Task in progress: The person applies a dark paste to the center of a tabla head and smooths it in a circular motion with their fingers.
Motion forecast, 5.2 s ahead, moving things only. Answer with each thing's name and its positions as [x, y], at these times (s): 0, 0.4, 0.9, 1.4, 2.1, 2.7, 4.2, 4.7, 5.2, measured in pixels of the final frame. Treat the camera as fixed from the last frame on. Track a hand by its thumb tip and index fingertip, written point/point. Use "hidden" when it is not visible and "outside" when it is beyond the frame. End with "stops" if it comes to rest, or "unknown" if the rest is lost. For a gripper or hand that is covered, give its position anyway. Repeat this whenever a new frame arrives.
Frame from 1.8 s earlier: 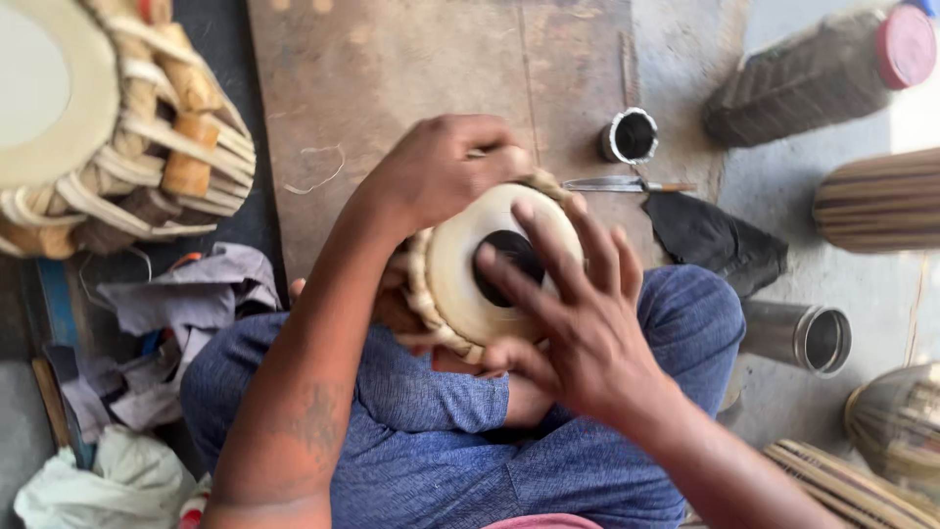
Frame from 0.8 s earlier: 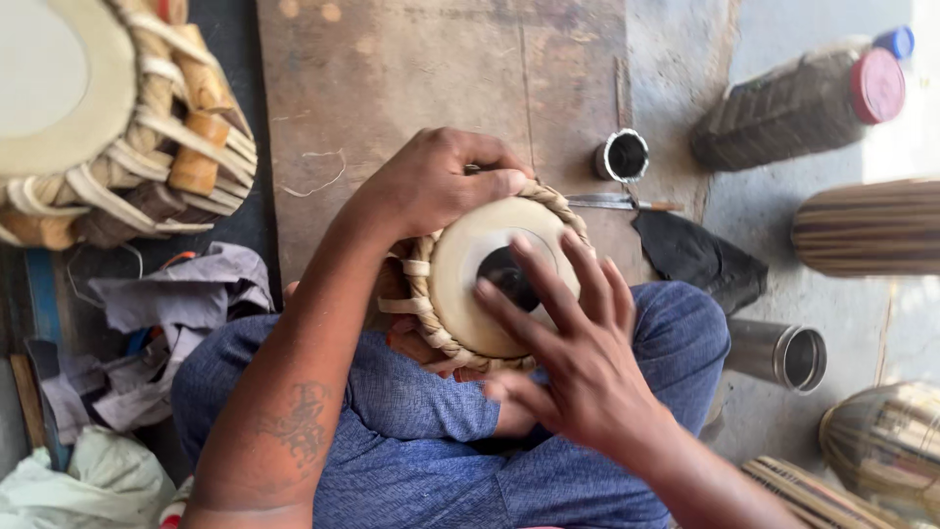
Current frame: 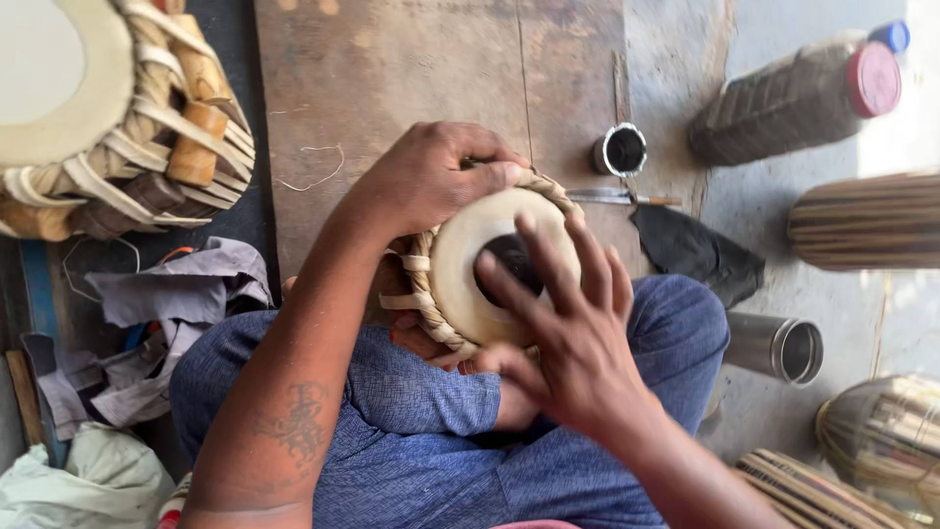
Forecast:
small tabla with black center and braided rim: [496, 269] [497, 270] [500, 261] [472, 271] [480, 266] [481, 266] [493, 261] stops
left hand: [520, 177]/[522, 171] [521, 173]/[521, 166] [496, 141]/[472, 147] [495, 157]/[482, 141] [503, 170]/[506, 161] [506, 167]/[503, 163] [513, 163]/[526, 154] [514, 168]/[531, 156] [514, 161]/[533, 151]
right hand: [486, 360]/[496, 269] [488, 352]/[501, 265] [552, 317]/[617, 221] [699, 441]/[780, 343] [499, 360]/[505, 265] [485, 332]/[499, 243] [520, 353]/[518, 273] [492, 343]/[492, 262] [500, 314]/[504, 237]

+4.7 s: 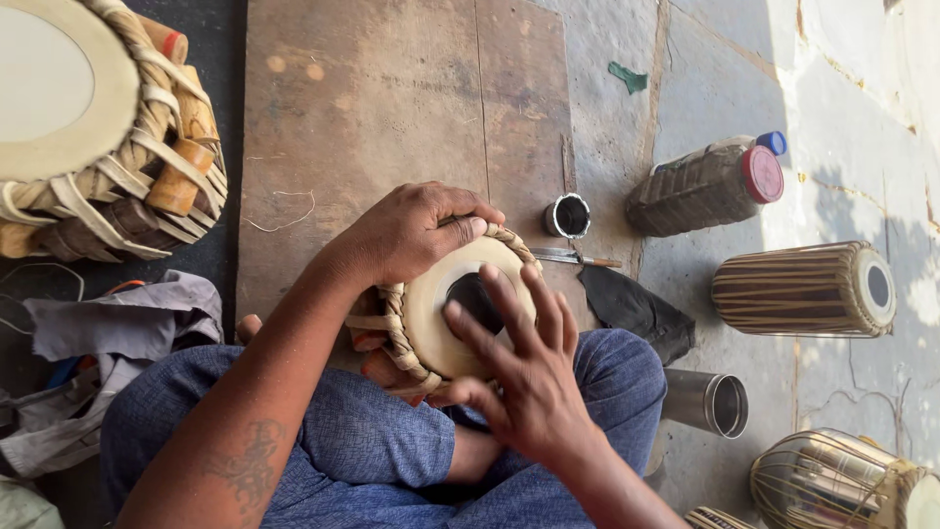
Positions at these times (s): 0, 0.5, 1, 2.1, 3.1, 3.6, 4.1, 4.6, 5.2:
left hand: [481, 229]/[496, 220] [481, 224]/[497, 216] [482, 225]/[498, 217] [479, 232]/[494, 225] [477, 229]/[493, 221] [472, 222]/[472, 217] [482, 244]/[494, 216] stops
right hand: [459, 389]/[460, 312] [466, 361]/[471, 290] [474, 358]/[481, 286] [458, 415]/[467, 332] [445, 384]/[460, 306] [463, 360]/[482, 290] [492, 374]/[501, 289] [487, 380]/[486, 294] [466, 377]/[475, 294]

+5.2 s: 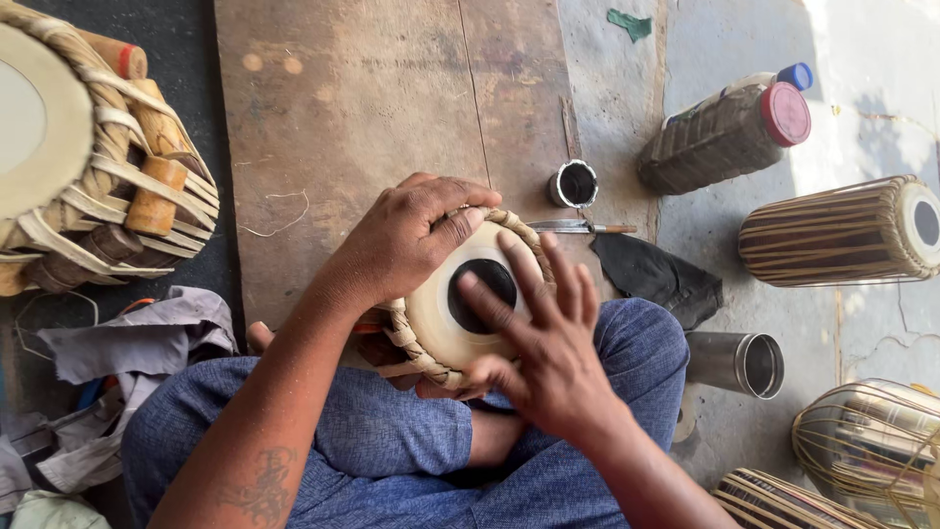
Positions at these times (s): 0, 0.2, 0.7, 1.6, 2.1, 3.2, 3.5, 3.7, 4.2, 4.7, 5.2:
left hand: [480, 215]/[491, 204] [475, 219]/[490, 203] [476, 213]/[490, 200] [476, 211]/[491, 200] [475, 210]/[492, 199] [477, 211]/[490, 199] [477, 210]/[489, 198] [475, 210]/[488, 198] [466, 202]/[462, 192] [477, 206]/[488, 193] [475, 202]/[490, 192]
right hand: [471, 374]/[474, 285] [477, 393]/[478, 302] [477, 412]/[476, 322] [481, 406]/[480, 314] [467, 403]/[470, 310] [476, 351]/[484, 272] [461, 391]/[467, 302] [473, 353]/[485, 272] [495, 349]/[505, 262] [466, 383]/[468, 291] [467, 354]/[476, 270]

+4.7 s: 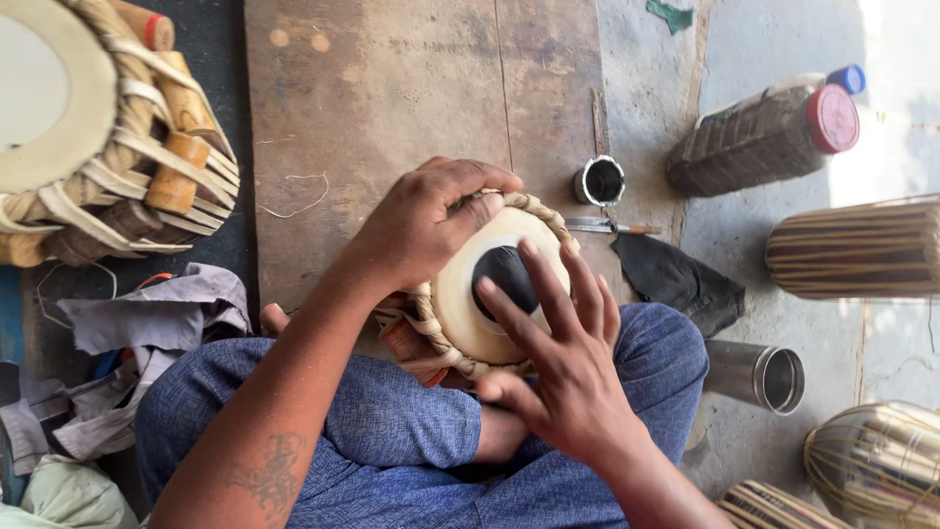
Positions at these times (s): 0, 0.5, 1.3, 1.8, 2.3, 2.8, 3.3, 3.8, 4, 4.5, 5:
left hand: [500, 201]/[512, 187] [497, 196]/[514, 186] [482, 191]/[500, 181] [476, 199]/[497, 185] [476, 194]/[498, 185] stops
right hand: [477, 386]/[485, 290] [480, 356]/[494, 267] [494, 404]/[485, 305] [485, 399]/[485, 299] [480, 398]/[480, 300] [476, 395]/[474, 300] [469, 386]/[470, 293] [468, 373]/[470, 282] [485, 338]/[495, 254] stops

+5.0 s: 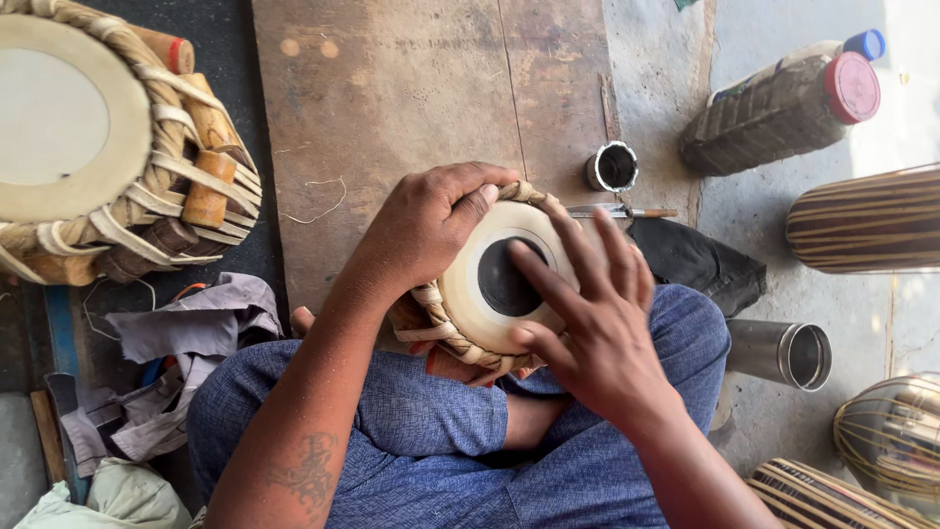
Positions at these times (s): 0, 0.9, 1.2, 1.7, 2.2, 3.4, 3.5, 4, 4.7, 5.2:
right hand: [504, 337]/[513, 253] [509, 379]/[511, 275] [520, 362]/[522, 266] [541, 376]/[539, 273] [511, 348]/[509, 260] [518, 369]/[522, 271] [511, 397]/[510, 295] [510, 394]/[510, 297] [489, 344]/[499, 253] [494, 341]/[503, 256]

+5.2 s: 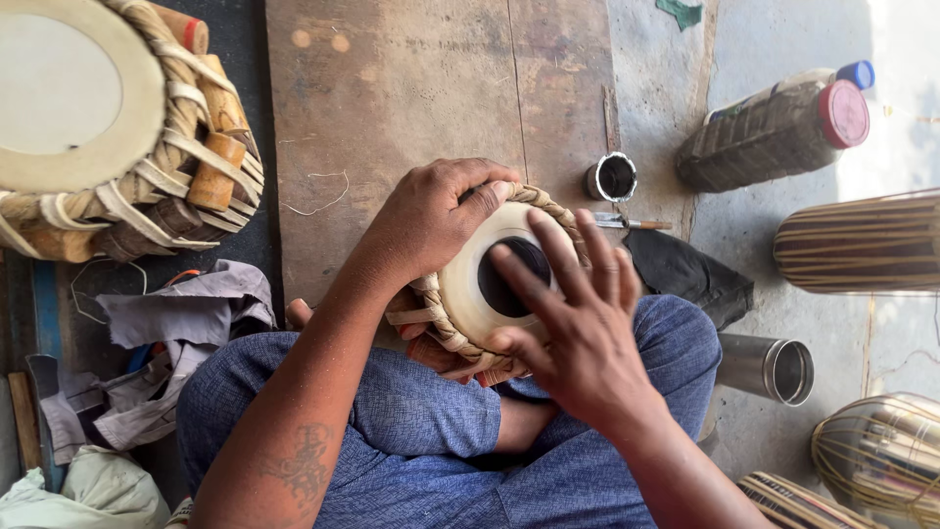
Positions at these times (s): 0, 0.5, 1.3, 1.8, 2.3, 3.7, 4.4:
left hand: [507, 188]/[512, 176] [508, 185]/[510, 175] [508, 188]/[511, 177] [480, 180]/[457, 182] [509, 201]/[521, 185] [508, 198]/[521, 187] [499, 191]/[491, 182]
right hand: [491, 339]/[502, 257] [491, 341]/[503, 255] [481, 379]/[491, 281] [538, 360]/[549, 262] [482, 394]/[484, 296] [487, 397]/[498, 302] [491, 349]/[506, 262]

